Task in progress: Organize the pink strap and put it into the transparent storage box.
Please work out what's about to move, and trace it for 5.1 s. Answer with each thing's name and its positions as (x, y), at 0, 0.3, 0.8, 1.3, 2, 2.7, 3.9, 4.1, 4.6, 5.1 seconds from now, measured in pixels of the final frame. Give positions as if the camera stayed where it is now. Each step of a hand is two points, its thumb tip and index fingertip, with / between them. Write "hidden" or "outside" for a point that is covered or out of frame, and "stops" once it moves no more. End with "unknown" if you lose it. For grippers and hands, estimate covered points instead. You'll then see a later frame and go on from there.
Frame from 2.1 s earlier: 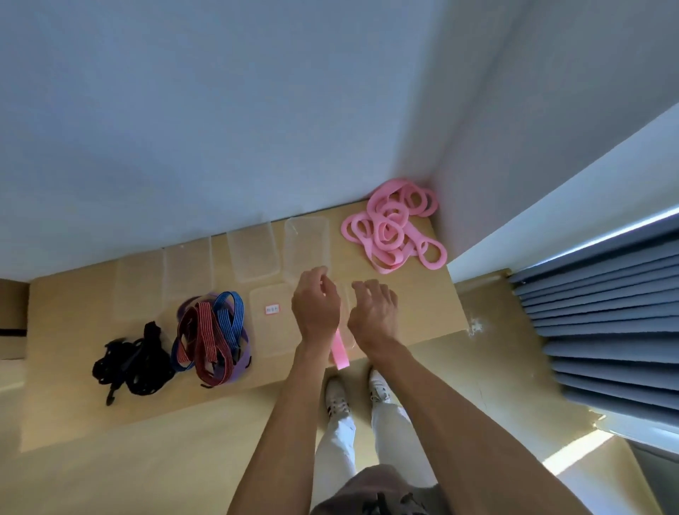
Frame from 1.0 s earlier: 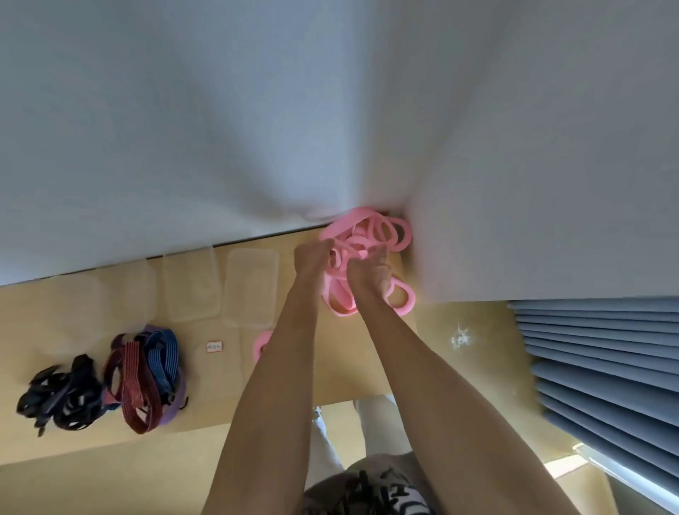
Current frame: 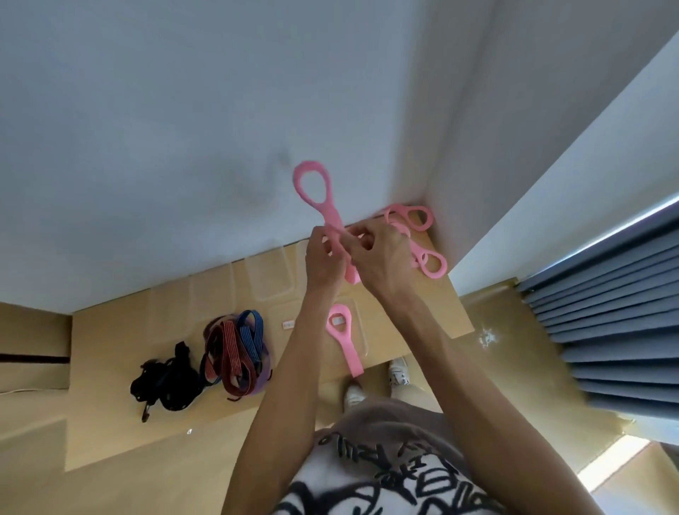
pink figure-eight strap: (332, 220) (348, 263) (345, 260) (332, 269) (307, 267) (343, 332) stops
pink figure-eight strap: hidden hidden hidden hidden hidden (395, 241) (395, 241) (395, 241) (399, 237) (393, 217)
right hand: (343, 232)/(349, 241) (358, 232)/(354, 240) (352, 247)/(349, 249) (339, 247)/(336, 253) (317, 248)/(319, 236) (351, 307)/(348, 301) (399, 298)/(399, 279) (415, 269)/(417, 256) (415, 244)/(411, 236) (406, 207)/(399, 209)

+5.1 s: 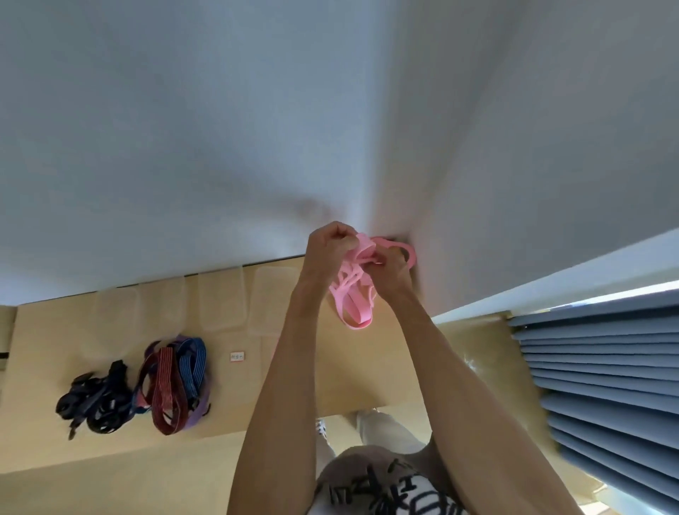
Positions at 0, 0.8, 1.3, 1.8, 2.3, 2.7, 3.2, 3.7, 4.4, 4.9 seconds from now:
pink figure-eight strap: (355, 271) (297, 247) (326, 264) (332, 265) (317, 318) (321, 319) (278, 334) (258, 321) (295, 369) (294, 360)
left hand: (350, 248)/(355, 242) (282, 254)/(287, 261) (313, 289)/(308, 261) (303, 269)/(305, 264) (294, 319)/(309, 326) (310, 355)/(310, 359) (256, 349)/(264, 355) (238, 350)/(242, 366) (282, 397)/(280, 403) (269, 381)/(275, 386)
right hand: (370, 263)/(362, 264) (293, 231)/(288, 210) (342, 271)/(341, 253) (352, 277)/(354, 273) (351, 315)/(346, 319) (340, 327)/(340, 331) (306, 337)/(298, 334) (236, 339)/(234, 344) (304, 370)/(299, 363) (292, 366)/(314, 347)

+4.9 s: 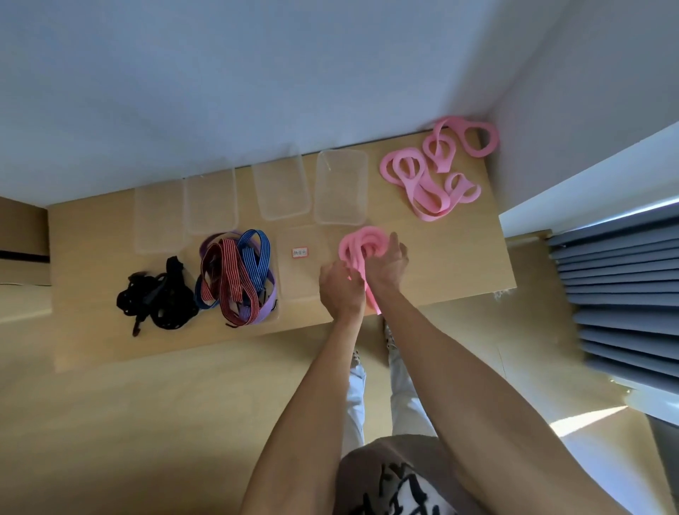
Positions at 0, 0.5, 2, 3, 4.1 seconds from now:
pink figure-eight strap: (451, 195) (451, 195) (432, 151) (457, 197) (368, 237)
left hand: (346, 270)/(351, 276) (411, 204)/(408, 200) (442, 187)/(452, 185) (439, 156)/(463, 155) (317, 203)/(348, 206)
right hand: (371, 254)/(391, 236) (461, 231)/(467, 213) (457, 102)/(447, 100) (495, 166)/(483, 175) (394, 248)/(387, 253)

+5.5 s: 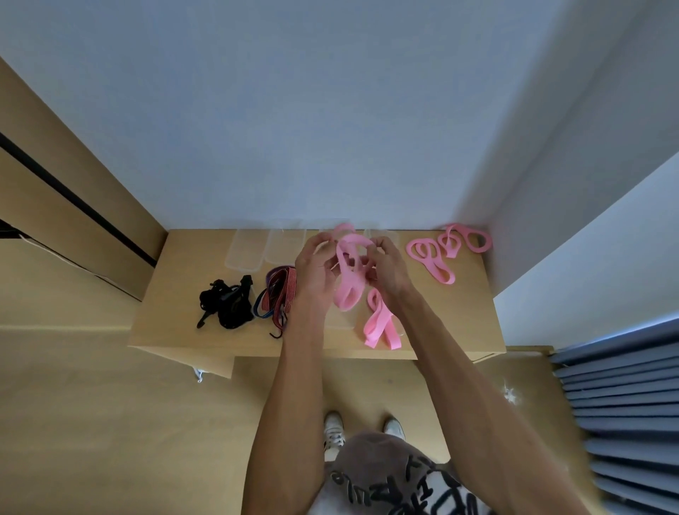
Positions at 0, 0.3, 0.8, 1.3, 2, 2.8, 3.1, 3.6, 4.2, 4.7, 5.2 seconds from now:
pink figure-eight strap: (349, 270) (373, 271) (374, 271) (371, 275) (359, 271) (349, 257) (363, 255) (357, 261) (350, 260) (364, 257) (354, 267)
left hand: (344, 254)/(338, 239) (356, 262)/(352, 254) (342, 259)/(339, 263) (360, 270)/(360, 263) (355, 250)/(366, 253) (335, 230)/(340, 226) (350, 242)/(353, 224) (328, 232)/(327, 230) (342, 232)/(343, 229) (357, 234)/(362, 225) (345, 258)/(349, 257)
right hand: (369, 249)/(365, 252) (377, 249)/(371, 246) (389, 254)/(386, 249) (385, 257)/(377, 255) (365, 249)/(357, 247) (358, 246)/(355, 248) (361, 244)/(355, 245) (377, 242)/(371, 240) (364, 244)/(356, 244) (368, 237)/(360, 234) (368, 247)/(359, 242)

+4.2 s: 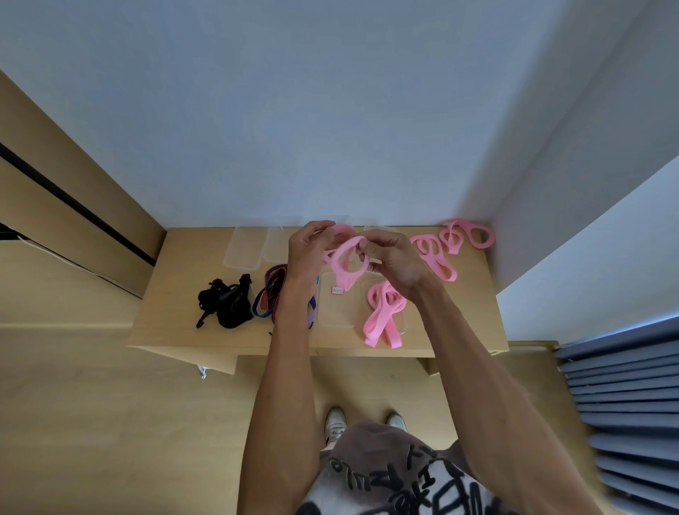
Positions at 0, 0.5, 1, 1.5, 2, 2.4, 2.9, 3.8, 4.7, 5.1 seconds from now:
pink figure-eight strap: (346, 261) (360, 257) (351, 268) (339, 300) (339, 304) (344, 300) (338, 308) stops
pink figure-eight strap: (465, 235) (465, 235) (465, 235) (465, 235) (465, 235) (465, 235) (465, 235) (465, 235) (468, 229) (471, 222)
left hand: (337, 233)/(339, 229) (353, 234)/(358, 226) (342, 259)/(346, 257) (333, 302)/(334, 298) (332, 293)/(334, 286) (333, 292)/(341, 286) (332, 285)/(333, 277) (428, 249)/(428, 250) (452, 233)/(454, 233) (460, 226)/(463, 223)
right hand: (360, 245)/(351, 245) (365, 238)/(356, 235) (365, 247)/(356, 242) (353, 291)/(355, 281) (344, 290)/(350, 279) (350, 298)/(354, 287) (366, 288)/(361, 282) (460, 269)/(462, 263) (474, 232)/(470, 229) (463, 230)/(462, 220)

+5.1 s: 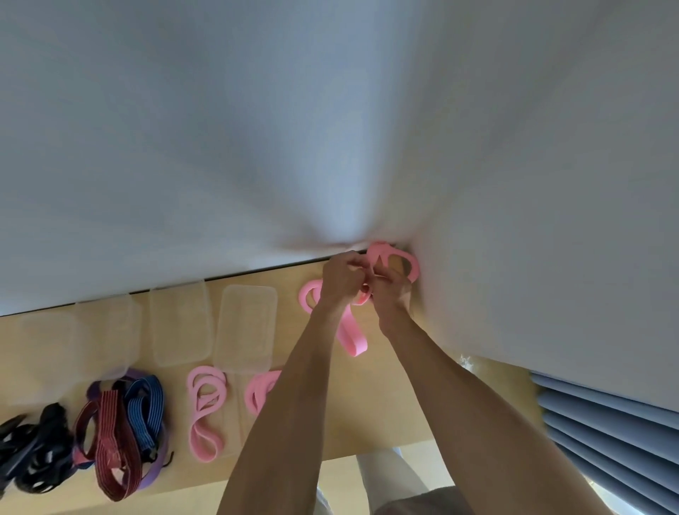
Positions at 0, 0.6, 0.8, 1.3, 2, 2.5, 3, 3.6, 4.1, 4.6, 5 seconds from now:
pink figure-eight strap: (382, 261) (326, 317) (290, 343) (200, 420) (190, 444) (187, 488) (143, 483) (129, 485) (120, 478) (141, 489) (188, 463)
left hand: (364, 275)/(369, 269) (308, 343)/(312, 340) (258, 388)/(256, 377) (184, 398)/(187, 433) (186, 452)/(196, 443) (156, 498)/(160, 513) (113, 508)/(136, 491) (113, 477)/(113, 484) (100, 479)/(95, 482) (116, 511)/(115, 489) (174, 467)/(166, 483)
right hand: (370, 279)/(364, 271) (357, 317)/(352, 312) (314, 333)/(309, 330) (214, 410)/(203, 408) (208, 448)/(187, 450) (203, 484)/(187, 474) (157, 441)/(128, 467) (117, 480)/(135, 433) (91, 495)/(102, 464) (145, 478)/(150, 480) (195, 461)/(203, 440)

